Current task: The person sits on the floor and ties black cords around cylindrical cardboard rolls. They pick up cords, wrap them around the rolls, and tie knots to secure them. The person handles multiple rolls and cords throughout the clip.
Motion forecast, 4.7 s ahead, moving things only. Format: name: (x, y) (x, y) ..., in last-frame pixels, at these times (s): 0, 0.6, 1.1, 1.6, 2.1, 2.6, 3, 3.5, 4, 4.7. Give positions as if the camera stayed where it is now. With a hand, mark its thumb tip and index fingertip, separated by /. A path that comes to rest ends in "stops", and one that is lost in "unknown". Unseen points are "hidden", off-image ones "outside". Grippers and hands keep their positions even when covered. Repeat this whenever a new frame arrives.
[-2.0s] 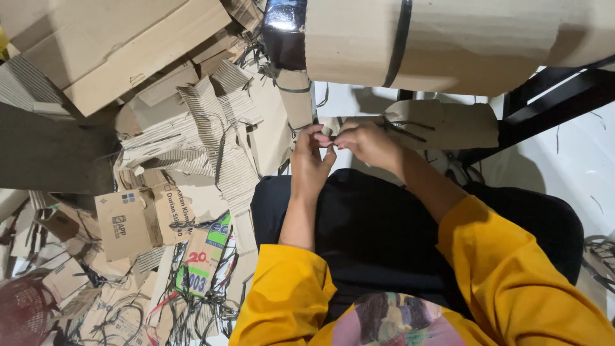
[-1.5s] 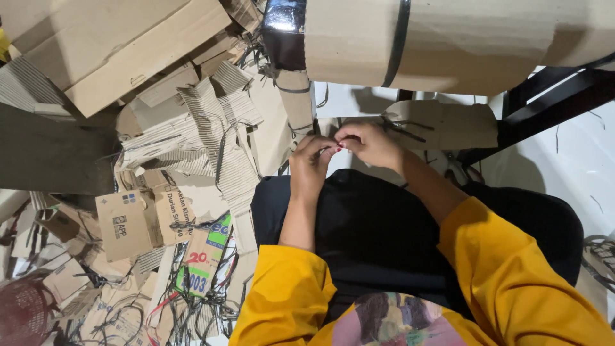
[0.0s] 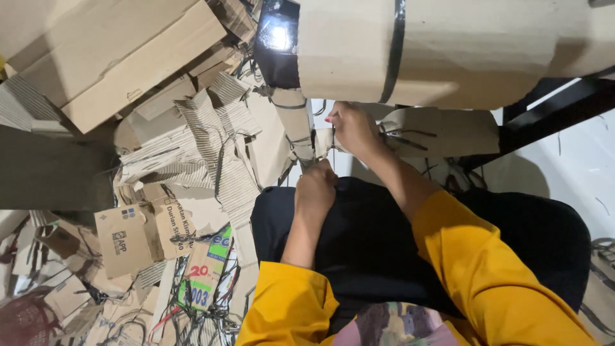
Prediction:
left hand: (330, 175)/(332, 178) (346, 153)/(342, 157) (346, 144)/(335, 130) (330, 138)/(330, 140) (324, 140)/(324, 131) (328, 147)/(317, 126) (332, 147)/(324, 133) (330, 154)/(322, 145) (358, 183)/(352, 170) (407, 238)/(412, 240)
right hand: (330, 117)/(331, 117) (327, 116)/(329, 118) (340, 126)/(339, 122) (333, 141)/(329, 132) (340, 141)/(338, 147) (337, 138)/(336, 142) (331, 139)/(327, 140) (338, 126)/(331, 125) (423, 154)/(419, 142) (402, 188)/(408, 188)

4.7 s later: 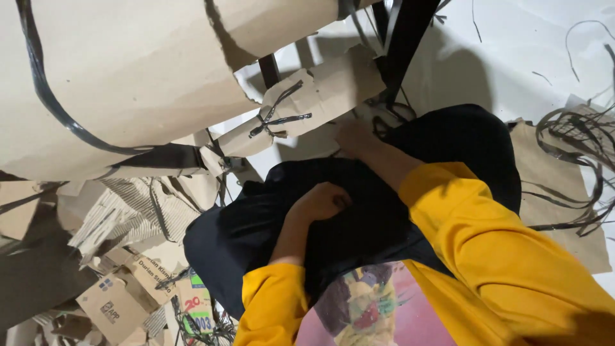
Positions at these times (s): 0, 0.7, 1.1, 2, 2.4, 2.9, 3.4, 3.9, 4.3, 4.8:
black cord: (338, 151) (326, 154) (296, 163) (343, 110) (337, 108) (343, 116) (340, 115) (339, 95) (349, 130) (355, 129)
left hand: (344, 202)/(353, 200) (314, 161)/(322, 161) (255, 169)/(267, 156) (348, 138)/(353, 132) (352, 140)/(357, 135) (350, 143)/(352, 139) (343, 138)/(339, 128) (357, 113)/(366, 120) (364, 125)/(366, 135) (365, 130)/(367, 127)
right hand: (339, 144)/(345, 141) (337, 181)/(336, 174) (329, 163)/(330, 159) (326, 70)/(337, 67) (323, 79)/(312, 62) (320, 89)/(332, 83) (324, 119)/(337, 86) (327, 123)/(341, 92) (336, 114)/(328, 85) (348, 109)/(342, 105)

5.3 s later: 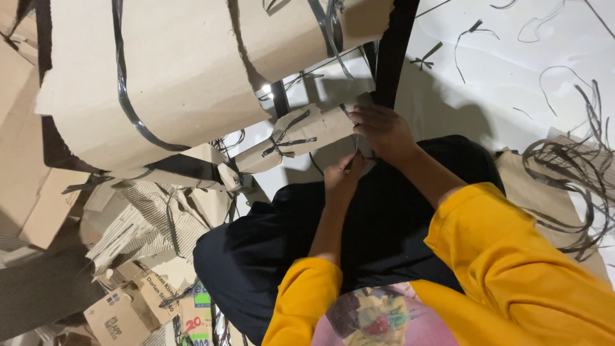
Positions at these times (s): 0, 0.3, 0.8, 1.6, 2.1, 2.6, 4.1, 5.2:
black cord: (354, 142) (352, 141) (352, 141) (348, 118) (352, 114) (346, 113) (348, 120) (355, 127)
left hand: (360, 158)/(364, 156) (357, 161)/(359, 162) (360, 162)/(360, 161) (345, 122)/(346, 121) (350, 126)/(354, 115) (346, 125)/(350, 125) (349, 142)/(348, 138) (355, 139)/(352, 142)
right hand: (352, 127)/(354, 131) (349, 123)/(354, 127) (353, 123)/(359, 130) (362, 128)/(354, 124) (352, 137)/(351, 129) (346, 125)/(346, 119) (351, 131)/(352, 135) (373, 140)/(370, 142)

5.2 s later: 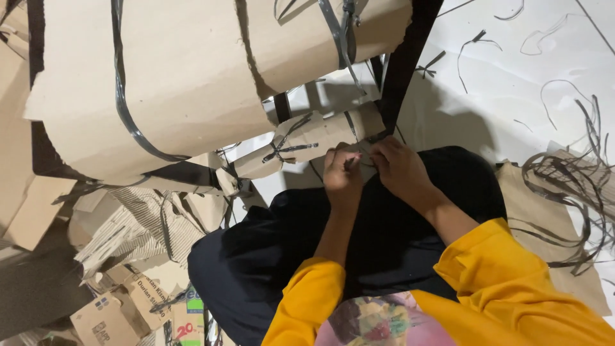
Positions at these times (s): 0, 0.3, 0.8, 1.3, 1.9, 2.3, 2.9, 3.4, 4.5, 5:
black cord: (357, 140) (355, 138) (345, 130) (351, 140) (345, 117) (355, 111) (351, 116) (354, 117) (349, 113) (351, 112)
left hand: (358, 152)/(354, 155) (350, 148)/(349, 151) (354, 153)/(350, 160) (355, 160)/(356, 164) (339, 122)/(338, 117) (339, 118)/(339, 113) (343, 119)/(337, 119) (344, 120)/(339, 118) (343, 120)/(336, 118) (343, 123)/(340, 120)
right hand: (375, 154)/(372, 155) (370, 144)/(370, 148) (343, 110)/(351, 115) (343, 102)/(346, 105) (337, 111)/(340, 111) (351, 133)/(348, 132) (338, 111)/(351, 103) (346, 118)/(348, 118) (347, 114)/(353, 118) (346, 113)/(354, 121)

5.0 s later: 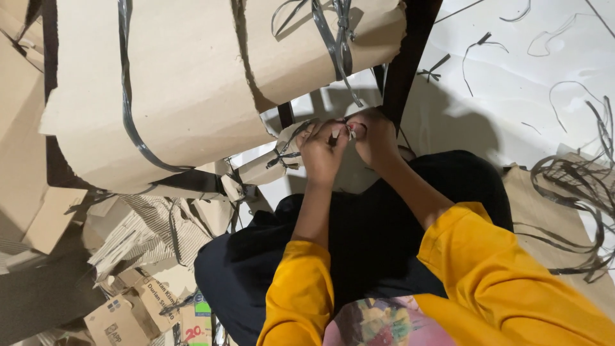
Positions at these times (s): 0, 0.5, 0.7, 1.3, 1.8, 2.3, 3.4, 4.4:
dark wooden chair wrapped in cardboard: (221, 91) (221, 91) (221, 91) (221, 91) (230, 100) (213, 96) (170, 109) (316, 54)
black cord: (346, 127) (349, 134) (354, 145) (328, 160) stops
left hand: (346, 130)/(343, 127) (340, 127)/(334, 125) (337, 132)/(335, 128) (354, 215)/(358, 207) (352, 217)/(355, 208) (354, 214)/(355, 209) (366, 198)/(380, 185) (379, 228)/(378, 224)
right hand: (349, 119)/(358, 127) (368, 138)/(367, 132) (375, 143)/(376, 134) (376, 166)/(379, 164) (392, 135)/(403, 116) (385, 131)/(388, 122) (364, 163)/(364, 151) (376, 199)/(392, 201)

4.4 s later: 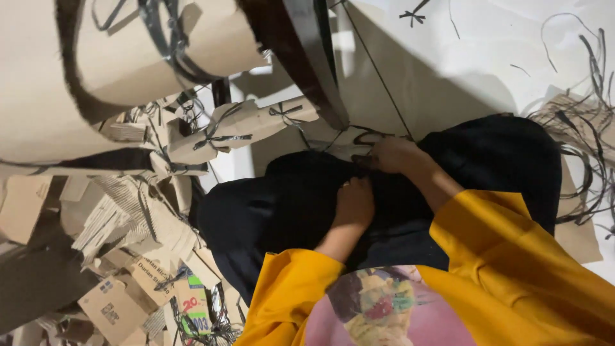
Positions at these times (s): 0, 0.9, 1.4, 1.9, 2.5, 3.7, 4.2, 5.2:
black cord: (367, 139) (392, 82) (477, 103) (583, 162) (577, 144) outside outside (382, 77)
folded corrugated cardboard strip: (581, 120) (581, 120) (581, 120) (581, 120) (581, 120) outside outside (339, 154)
left hand: (366, 188)/(364, 185) (362, 193)/(363, 186) (402, 170)/(413, 150) (544, 198)/(576, 213) (562, 175)/(580, 188) (579, 71)/(596, 49) outside (315, 153)/(326, 157)
right hand: (361, 159)/(378, 160) (422, 96)/(414, 109) (489, 96)/(478, 108) (566, 152)/(573, 183) (546, 156)/(568, 138) outside outside (385, 116)/(385, 114)

